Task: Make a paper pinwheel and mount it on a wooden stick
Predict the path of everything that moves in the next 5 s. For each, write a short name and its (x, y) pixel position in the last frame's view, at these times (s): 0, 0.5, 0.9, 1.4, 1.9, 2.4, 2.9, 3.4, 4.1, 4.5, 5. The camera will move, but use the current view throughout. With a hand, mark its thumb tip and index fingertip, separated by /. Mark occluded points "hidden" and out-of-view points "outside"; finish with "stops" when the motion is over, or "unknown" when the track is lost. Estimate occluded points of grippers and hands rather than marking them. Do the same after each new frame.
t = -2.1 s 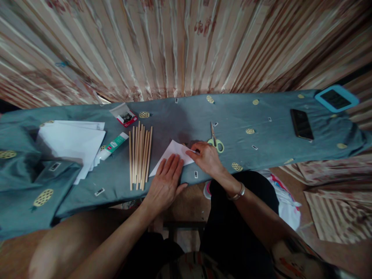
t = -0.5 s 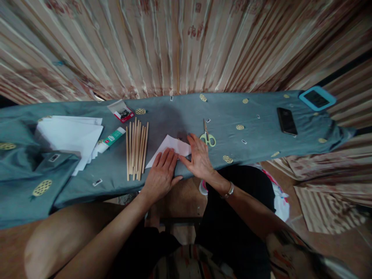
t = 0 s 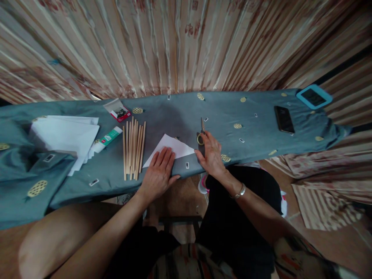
white square paper sheet: (169, 146) (168, 146) (170, 148) (169, 149) (169, 150) (168, 149) (170, 151) (171, 134) (174, 142) stops
left hand: (180, 175)/(175, 154) (181, 176)/(174, 155) (170, 181)/(166, 159) (162, 186)/(157, 164) (157, 188)/(152, 167) (157, 186)/(151, 169) (155, 186)/(151, 169) (144, 168)/(137, 151) (151, 151)/(151, 139) (154, 160)/(157, 151) (152, 164)/(154, 155)
right hand: (197, 149)/(200, 134) (185, 163)/(177, 158) (186, 163)/(176, 158) (188, 163)/(178, 158) (198, 160)/(191, 155) (184, 148)/(183, 138) (183, 145)/(182, 146) (186, 138)/(186, 138) (187, 141)/(187, 140) (187, 143)/(185, 132) (187, 143)/(184, 132)

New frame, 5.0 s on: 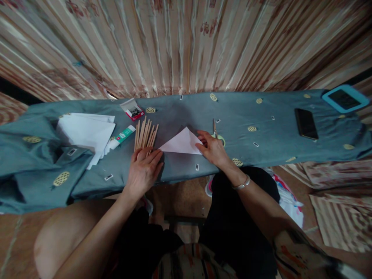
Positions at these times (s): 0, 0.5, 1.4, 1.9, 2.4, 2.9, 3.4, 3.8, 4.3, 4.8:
white square paper sheet: (184, 143) (184, 142) (179, 140) (172, 135) (175, 134) (171, 122) (173, 125) (165, 119) (170, 121) (173, 123)
green-handled scissors: (216, 134) (216, 134) (216, 134) (216, 134) (217, 133) (211, 130) (213, 123) (208, 135) (202, 142) (201, 143)
left hand: (162, 162)/(164, 154) (158, 157)/(159, 149) (166, 141)/(165, 148) (168, 141)/(159, 129) (170, 141)/(159, 128) (166, 130)/(159, 120) (166, 132)/(162, 124) (161, 128)/(157, 123) (167, 130)/(162, 123) (168, 132)/(164, 124)
right hand: (197, 144)/(195, 132) (198, 144)/(194, 134) (203, 141)/(197, 138) (212, 141)/(218, 134) (213, 140)/(218, 134) (210, 135)/(211, 130) (218, 134)/(211, 131) (214, 148)/(207, 143) (206, 160)/(198, 151) (206, 161)/(198, 152)

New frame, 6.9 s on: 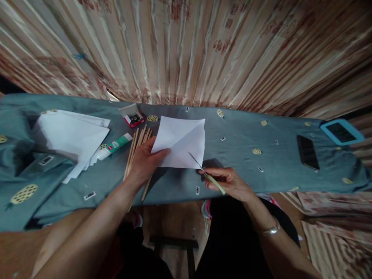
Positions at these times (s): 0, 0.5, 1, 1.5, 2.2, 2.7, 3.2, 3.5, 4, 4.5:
white square paper sheet: (180, 143) (179, 142) (182, 146) (185, 149) (186, 150) (185, 149) (172, 135) (169, 134) (182, 148) (197, 164)
green-handled scissors: (206, 174) (205, 173) (205, 174) (206, 175) (205, 174) (205, 173) (207, 172) (209, 167) (220, 154) (224, 156)
left hand: (172, 151)/(169, 140) (171, 151)/(169, 141) (173, 155)/(171, 144) (176, 156)/(174, 147) (178, 158)/(174, 148) (178, 157)/(174, 147) (168, 148)/(164, 139) (167, 146)/(160, 137) (177, 159)/(170, 147) (191, 185)/(189, 161)
right hand: (205, 188)/(198, 175) (204, 188)/(198, 175) (204, 189)/(201, 177) (203, 188)/(200, 179) (202, 187)/(198, 180) (201, 185)/(197, 180) (206, 184)/(198, 173) (209, 178)/(198, 166) (215, 157)/(209, 153) (217, 156)/(213, 154)

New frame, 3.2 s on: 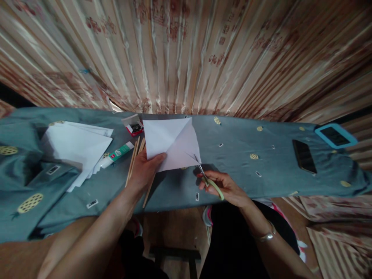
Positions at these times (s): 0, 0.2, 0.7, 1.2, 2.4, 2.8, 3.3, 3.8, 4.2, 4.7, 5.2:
white square paper sheet: (172, 143) (169, 142) (181, 155) (196, 170) (193, 165) (188, 165) (170, 141) (165, 139) (159, 134) (189, 176) (195, 161)
green-handled scissors: (206, 178) (207, 173) (217, 160) (221, 162) (225, 159) (224, 160) (202, 180) (186, 185) (193, 191) (233, 155) (217, 163)
left hand: (168, 155)/(164, 146) (167, 154)/(161, 145) (177, 166)/(170, 154) (191, 191)/(188, 168) (192, 163)/(186, 154) (190, 165)/(186, 161) (177, 154)/(173, 147) (176, 151)/(171, 145) (167, 150)/(163, 145) (175, 170)/(180, 162) (184, 166)/(172, 135)
right hand: (205, 190)/(197, 179) (208, 184)/(197, 172) (212, 163)/(207, 159) (215, 162)/(212, 160) (218, 161)/(214, 157) (218, 162)/(213, 160) (197, 189)/(190, 181) (179, 194)/(176, 190) (190, 202)/(185, 195) (219, 166)/(222, 146) (211, 164)/(210, 152)

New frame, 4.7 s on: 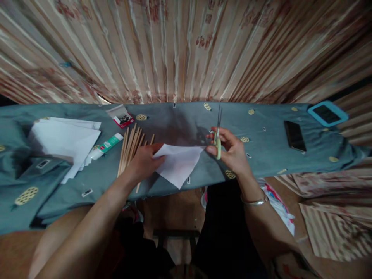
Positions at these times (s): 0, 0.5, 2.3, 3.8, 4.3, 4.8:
white square paper sheet: (178, 162) (182, 147) (151, 124) (153, 127) stops
green-handled scissors: (218, 137) (205, 147) (181, 173) stops
left hand: (164, 157)/(169, 150) (172, 152)/(157, 122) (159, 137)/(153, 132) (159, 138)/(157, 134) (159, 138)/(154, 133) unknown
right hand: (205, 149)/(209, 130) (199, 148)/(198, 137) (169, 183)/(174, 182) (170, 181)/(172, 178) stops

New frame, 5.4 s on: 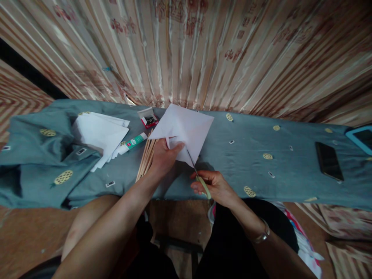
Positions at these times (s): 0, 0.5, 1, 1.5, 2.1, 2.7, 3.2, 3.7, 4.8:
white square paper sheet: (182, 133) (185, 135) (185, 135) (188, 136) (190, 138) (191, 140) (191, 141) (191, 140) (201, 157)
green-handled scissors: (199, 177) (199, 175) (199, 175) (200, 175) (201, 174) (202, 174) (202, 173) (202, 173) (237, 147)
left hand: (184, 143)/(181, 138) (186, 146)/(182, 144) (187, 147)/(184, 145) (188, 149)/(185, 144) (189, 152)/(188, 147) (190, 153)/(189, 150) (190, 152)/(188, 146) (190, 152)/(187, 146) (189, 165)/(191, 161)
right hand: (188, 187)/(190, 181) (189, 186)/(190, 180) (189, 184)/(190, 179) (189, 185)/(193, 182) (189, 181)/(191, 180) (189, 182)/(193, 182) (189, 182)/(193, 181) (188, 181)/(193, 179) (232, 147)/(222, 149)

